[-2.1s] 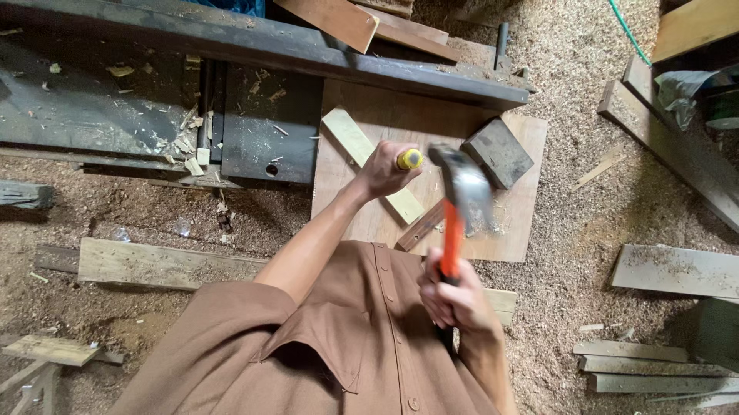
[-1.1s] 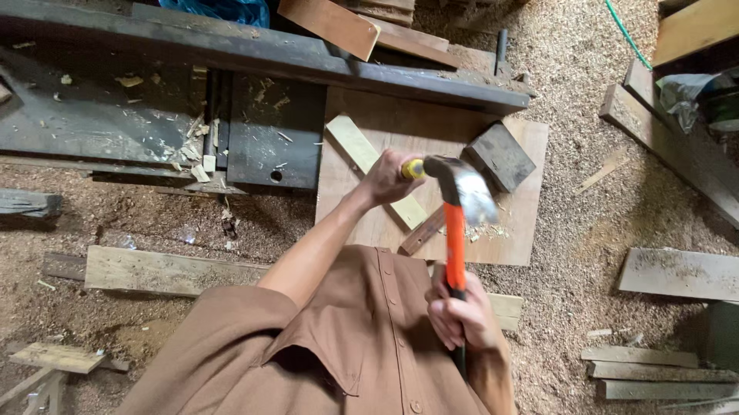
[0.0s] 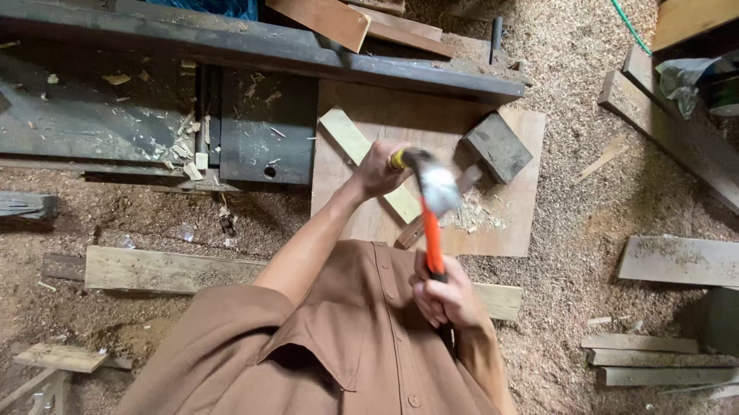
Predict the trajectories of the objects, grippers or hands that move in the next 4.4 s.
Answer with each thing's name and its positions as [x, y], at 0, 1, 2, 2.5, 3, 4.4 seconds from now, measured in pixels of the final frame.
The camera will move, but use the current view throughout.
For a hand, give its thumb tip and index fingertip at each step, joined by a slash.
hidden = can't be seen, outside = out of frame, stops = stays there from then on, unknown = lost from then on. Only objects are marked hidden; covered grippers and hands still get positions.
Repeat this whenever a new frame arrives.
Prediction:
claw hammer with orange and black handle: [433, 240] [444, 240] [397, 205] [426, 204] [429, 201] [467, 156]
yellow-handled chisel: [398, 159] [389, 145] [372, 131] [388, 134] stops
short pale wooden plank: [369, 166] [361, 143] [354, 145] stops
left hand: [419, 167]/[417, 163] [405, 143]/[394, 152] [401, 136]/[399, 137] [401, 143]/[390, 138] [399, 139]/[386, 136] [400, 135]/[389, 138]
right hand: [424, 292]/[435, 290] [428, 294]/[443, 294] [413, 217]/[394, 243] [436, 226]/[408, 252] [434, 227]/[408, 250] [463, 177]/[457, 173]

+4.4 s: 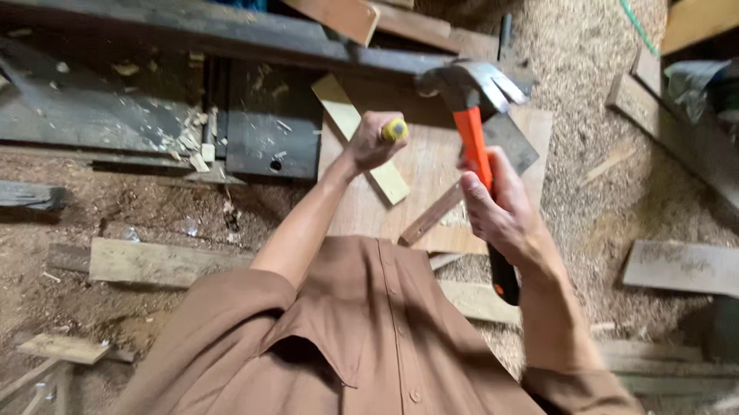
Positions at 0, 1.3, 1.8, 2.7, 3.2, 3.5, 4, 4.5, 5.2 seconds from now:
claw hammer with orange and black handle: [476, 156] [478, 171] [481, 173] [485, 174] [472, 173] [480, 178] [471, 174] [480, 178] [475, 174]
left hand: [407, 135]/[397, 137] [408, 147]/[400, 144] [408, 147]/[400, 150] [403, 148]/[392, 146] stops
right hand: [472, 176]/[465, 172] [464, 176]/[463, 144] [467, 176]/[460, 150] [461, 172]/[467, 175] [454, 176]/[451, 157] [457, 176]/[460, 169] [454, 175]/[448, 158] [456, 173]/[458, 157] [456, 176]/[452, 151]

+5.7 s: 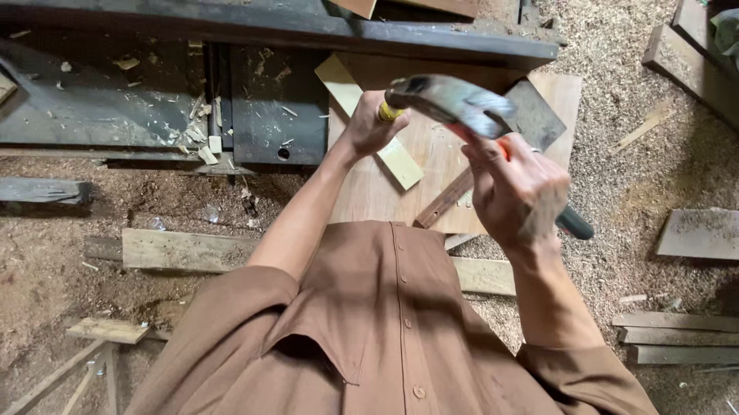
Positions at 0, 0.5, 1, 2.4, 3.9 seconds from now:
claw hammer with orange and black handle: [494, 148] [492, 146] [481, 152] [491, 173] [484, 171]
yellow-handled chisel: [388, 111] [387, 112] [385, 115] [381, 118] [381, 131]
left hand: [409, 112]/[398, 116] [406, 119]/[398, 121] [406, 123]/[402, 123] [407, 127]/[401, 125] [398, 137]/[390, 140]
right hand: [462, 143]/[469, 131] [465, 144]/[461, 128] [461, 152]/[456, 132] [465, 167]/[469, 153] [461, 169]/[455, 148]

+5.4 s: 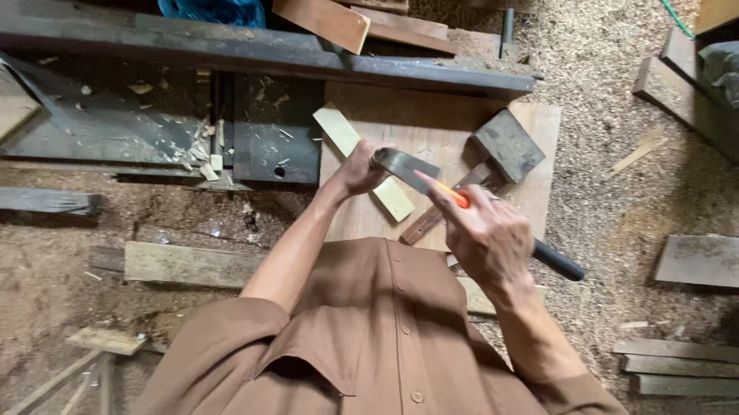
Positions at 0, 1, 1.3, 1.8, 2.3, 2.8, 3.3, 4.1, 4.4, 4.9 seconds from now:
claw hammer with orange and black handle: [460, 199] [474, 200] [474, 198] [469, 197] [464, 195] [469, 199] [473, 200] [467, 201] [469, 196] [476, 200]
right hand: [454, 199]/[432, 176] [456, 195]/[453, 185] [460, 196]/[449, 179] [455, 197]/[447, 181] [458, 198]/[441, 176] [454, 197]/[437, 180] [455, 200]/[449, 186] [452, 201]/[441, 182] [457, 199]/[448, 180] [454, 201]/[453, 190]

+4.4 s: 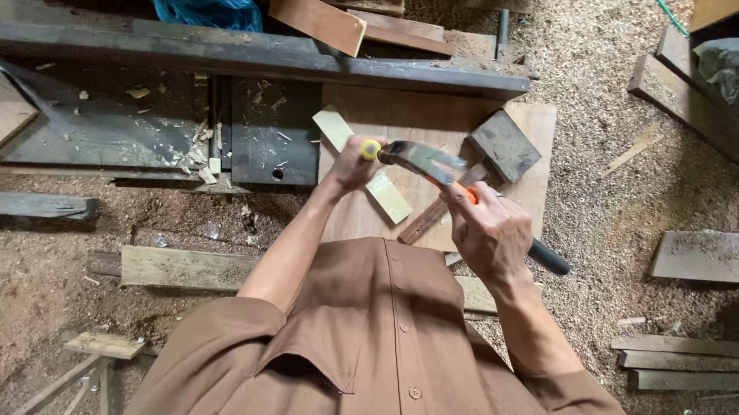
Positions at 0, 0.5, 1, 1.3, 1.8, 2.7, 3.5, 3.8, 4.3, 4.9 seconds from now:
claw hammer with orange and black handle: [466, 195] [473, 198] [462, 193] [465, 202] [463, 196] [487, 194] [463, 195] [458, 196] [470, 201] [459, 200]
yellow-handled chisel: [369, 150] [376, 156] [380, 157] [377, 162] [380, 157] [381, 146] [376, 163] [379, 163] [383, 166] [376, 165]
left hand: [393, 154]/[390, 161] [396, 165]/[390, 165] [397, 169]/[391, 165] [401, 171]/[403, 159] [403, 167]/[398, 163] [400, 156]/[390, 148] [403, 175]/[401, 165] [402, 172]/[403, 166] [406, 171]/[404, 169] [401, 172]/[405, 162]
right hand: [455, 197]/[445, 179] [452, 200]/[450, 189] [446, 196]/[443, 178] [453, 197]/[445, 180] [453, 200]/[441, 182] [473, 195]/[468, 167] [451, 198]/[439, 170] [447, 201]/[433, 173] [453, 203]/[444, 175] [445, 202]/[438, 172]

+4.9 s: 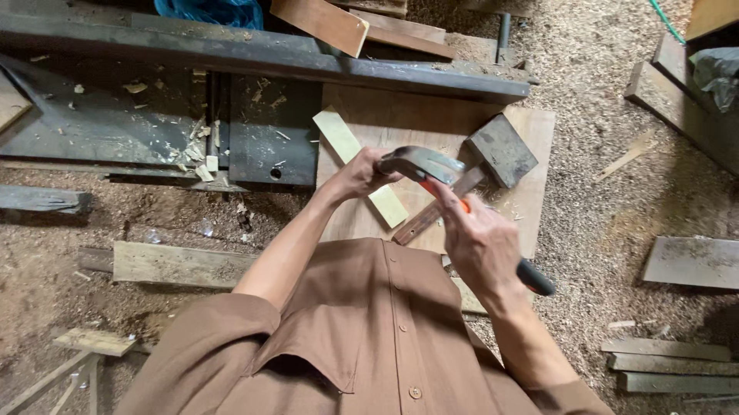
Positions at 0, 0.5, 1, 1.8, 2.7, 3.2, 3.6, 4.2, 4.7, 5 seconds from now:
claw hammer with orange and black handle: [461, 204] [473, 202] [456, 209] [456, 211] [467, 217] [460, 209] [458, 207] [458, 221] [457, 209] [460, 208]
yellow-handled chisel: [378, 167] [365, 167] [368, 178] [369, 178] [368, 177] [372, 175] [368, 175] [365, 180] [372, 175] [374, 175]
left hand: [402, 174]/[407, 164] [389, 166]/[376, 176] [388, 184]/[385, 184] stops
right hand: [447, 206]/[441, 176] [463, 208]/[466, 174] [441, 215]/[433, 192] [450, 214]/[439, 194] [448, 216]/[440, 200] [453, 214]/[439, 193] [447, 217]/[439, 194] [445, 221]/[435, 202] [449, 216]/[438, 189] [449, 216]/[441, 191]

